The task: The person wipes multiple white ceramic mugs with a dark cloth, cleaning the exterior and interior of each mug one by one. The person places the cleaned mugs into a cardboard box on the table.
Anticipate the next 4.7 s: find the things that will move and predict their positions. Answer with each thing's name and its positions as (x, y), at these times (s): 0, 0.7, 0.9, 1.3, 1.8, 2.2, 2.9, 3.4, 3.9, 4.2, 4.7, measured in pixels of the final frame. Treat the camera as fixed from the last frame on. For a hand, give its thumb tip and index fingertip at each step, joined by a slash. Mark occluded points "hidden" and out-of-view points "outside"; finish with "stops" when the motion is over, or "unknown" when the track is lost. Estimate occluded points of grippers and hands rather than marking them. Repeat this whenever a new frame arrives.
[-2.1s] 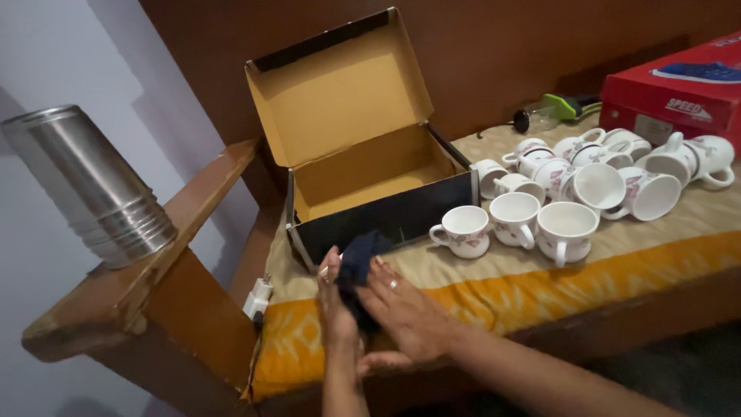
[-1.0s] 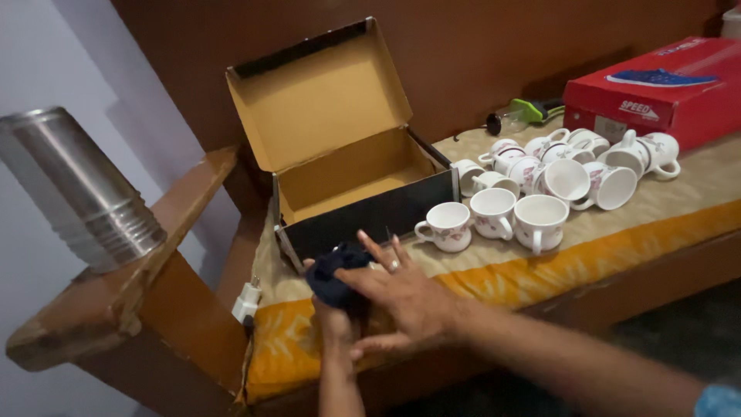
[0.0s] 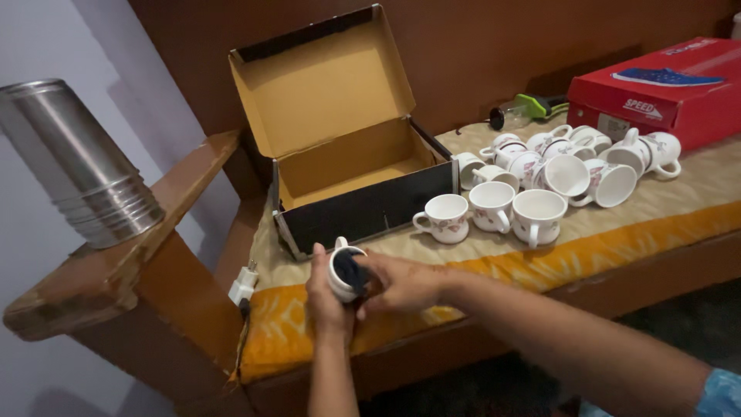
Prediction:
dark navy cloth: (351, 270) (335, 261) (357, 247) (352, 279) (335, 266) (357, 254) (392, 253) (354, 245) (370, 250) (369, 259) (360, 285)
white mug with dark stripes: (346, 273) (343, 279) (335, 272) (339, 278) (323, 272) (346, 261) (366, 248) (373, 256) (368, 261) (370, 267) (367, 272)
left hand: (315, 246)/(355, 256) (317, 258)/(338, 247) (308, 255)/(331, 248) (315, 255)/(341, 251) (295, 261)/(334, 246) (316, 254)/(345, 276) (411, 259)/(387, 251) (342, 228)/(336, 238) (388, 276)/(380, 264) (383, 290)/(372, 274) (382, 295)/(368, 279)
right hand: (354, 319)/(327, 286) (358, 306)/(354, 284) (367, 253)/(363, 257) (356, 272)/(346, 272) (360, 261)/(353, 242) (380, 237)/(353, 251) (387, 241)/(369, 244) (392, 229)/(361, 241) (388, 231)/(360, 250) (383, 237)/(359, 253) (384, 237)/(360, 254)

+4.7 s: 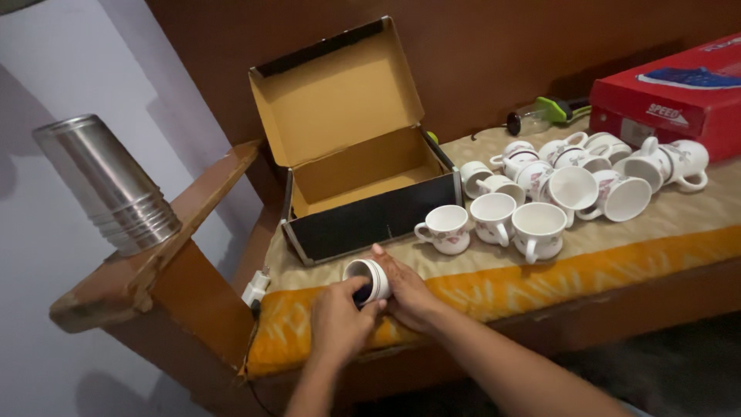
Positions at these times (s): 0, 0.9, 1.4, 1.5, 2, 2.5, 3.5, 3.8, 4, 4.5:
dark navy cloth: (361, 294) (373, 284) (374, 291) (372, 296) (317, 305) (333, 298) (302, 296) (255, 280) (264, 281) (345, 240)
white mug with dark stripes: (368, 281) (381, 266) (374, 266) (367, 269) (333, 273) (353, 279) (330, 285) (334, 282) (337, 280) (397, 255)
left hand: (382, 305)/(369, 289) (365, 287)/(359, 262) (365, 287)/(363, 274) (357, 291)/(355, 282) (319, 299)/(329, 288) (323, 291)/(342, 285) (288, 294)/(311, 288) (238, 294)/(237, 275) (255, 290)/(241, 277) (336, 240)/(329, 228)
right hand: (385, 249)/(363, 264) (399, 232)/(370, 254) (399, 242)/(385, 256) (394, 246)/(374, 252) (340, 321)/(307, 276) (360, 307)/(358, 262) (311, 332)/(316, 250) (317, 277)/(324, 262) (334, 263)/(334, 264) (412, 230)/(382, 254)

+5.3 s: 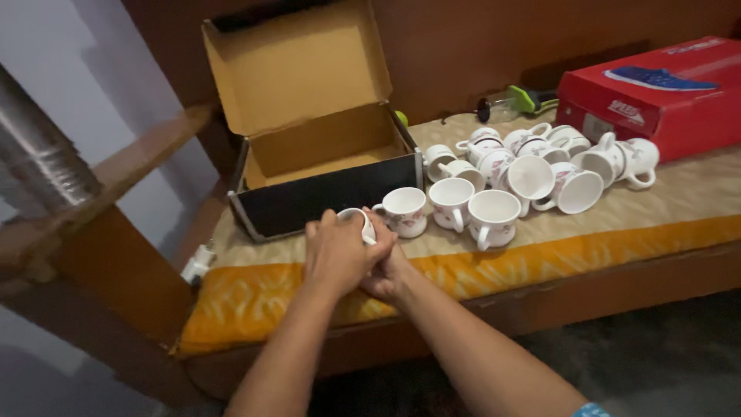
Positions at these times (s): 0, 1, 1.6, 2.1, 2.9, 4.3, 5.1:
dark navy cloth: hidden (293, 265) (289, 261) (280, 246) (336, 228) (300, 246) (277, 232)
white mug with dark stripes: (359, 227) (301, 235) (321, 241) (334, 246) (344, 237) (344, 235) (310, 119)
left hand: (395, 240)/(360, 233) (255, 232)/(298, 229) (253, 241)/(285, 236) (270, 232)/(263, 227) (354, 246)/(347, 246) (276, 232)/(293, 224) (254, 217)/(267, 211)
right hand: (368, 215)/(354, 228) (316, 258)/(324, 225) (310, 255)/(331, 230) (328, 271)/(339, 225) (354, 261)/(354, 233) (335, 242)/(351, 216) (296, 138)/(312, 91)

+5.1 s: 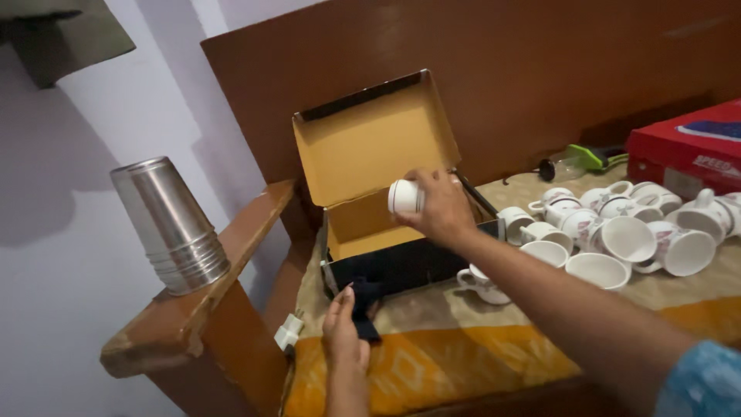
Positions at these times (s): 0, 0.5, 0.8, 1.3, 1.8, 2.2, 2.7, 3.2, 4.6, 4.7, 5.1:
dark navy cloth: (365, 305) (368, 306) (368, 308) (386, 310) (391, 318) (391, 316) (398, 305) (467, 311) (451, 305) (457, 300) (458, 299)
white mug with dark stripes: (406, 198) (404, 235) hidden hidden hidden hidden hidden hidden hidden hidden hidden
white mug with pink flowers: (487, 285) (487, 285) (487, 285) (483, 274) (447, 308) (450, 306) (453, 306) (448, 301) (454, 309) (458, 306) (457, 302)
left hand: (344, 290)/(354, 284) (346, 288)/(355, 283) (348, 289)/(356, 283) (393, 305)/(385, 304) (391, 312)/(386, 307) (392, 310)/(387, 307) (401, 298)/(382, 292) (488, 316)/(470, 306) (474, 304)/(463, 303) (460, 291)/(451, 289) (437, 289)/(447, 258)
right hand: (394, 215)/(409, 173) (396, 250)/(417, 233) (399, 245)/(422, 235) (482, 295)/(487, 275) (463, 339)/(456, 325) (453, 337)/(470, 270) (461, 334)/(470, 279) (469, 329)/(467, 287) (471, 338)/(468, 287) (469, 334)/(472, 284) (472, 330)/(476, 280)

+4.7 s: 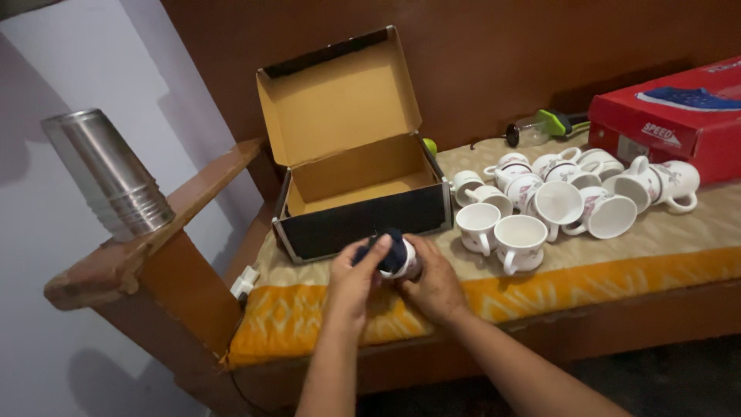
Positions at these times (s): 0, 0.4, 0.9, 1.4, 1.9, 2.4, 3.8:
dark navy cloth: (384, 251) (376, 248) (351, 216) (407, 237) (396, 241) (402, 262) (375, 268)
white mug with pink flowers: (401, 259) (400, 256) (399, 257) (410, 262) (415, 247) (407, 261) (403, 264)
left hand: (385, 242)/(383, 242) (359, 239)/(367, 210) (358, 216)/(349, 225) (410, 253)/(398, 252) (455, 263)/(412, 251) (433, 256)/(403, 251) (399, 256)/(397, 261)
right hand: (396, 283)/(403, 237) (400, 279)/(407, 234) (396, 280)/(407, 236) (402, 277)/(414, 257) (415, 267)/(414, 232) (406, 281)/(403, 243) (400, 283)/(406, 245)

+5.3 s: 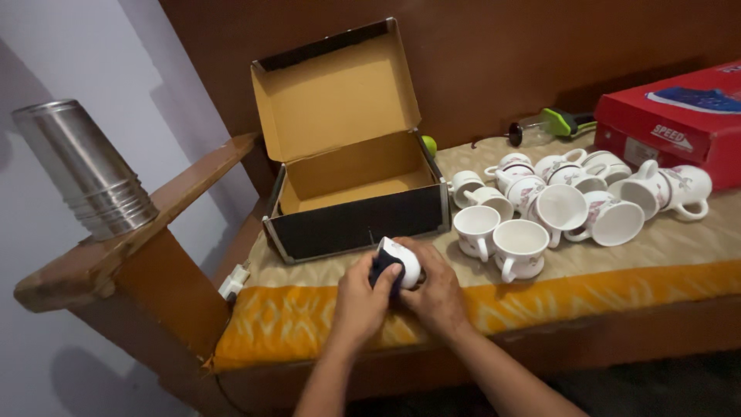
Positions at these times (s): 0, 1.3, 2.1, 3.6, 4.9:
dark navy cloth: (387, 270) (370, 272) (359, 276) (366, 279) (398, 267)
white mug with pink flowers: (401, 262) (380, 268) (370, 273) (386, 259) (380, 257)
left hand: (397, 262)/(390, 255) (369, 265)/(384, 270) (358, 267)/(370, 259) (358, 293)/(362, 268) (412, 283)/(375, 258)
right hand: (393, 284)/(397, 239) (381, 302)/(378, 242) (373, 306)/(386, 252) (387, 288)/(392, 233) (408, 274)/(402, 239)

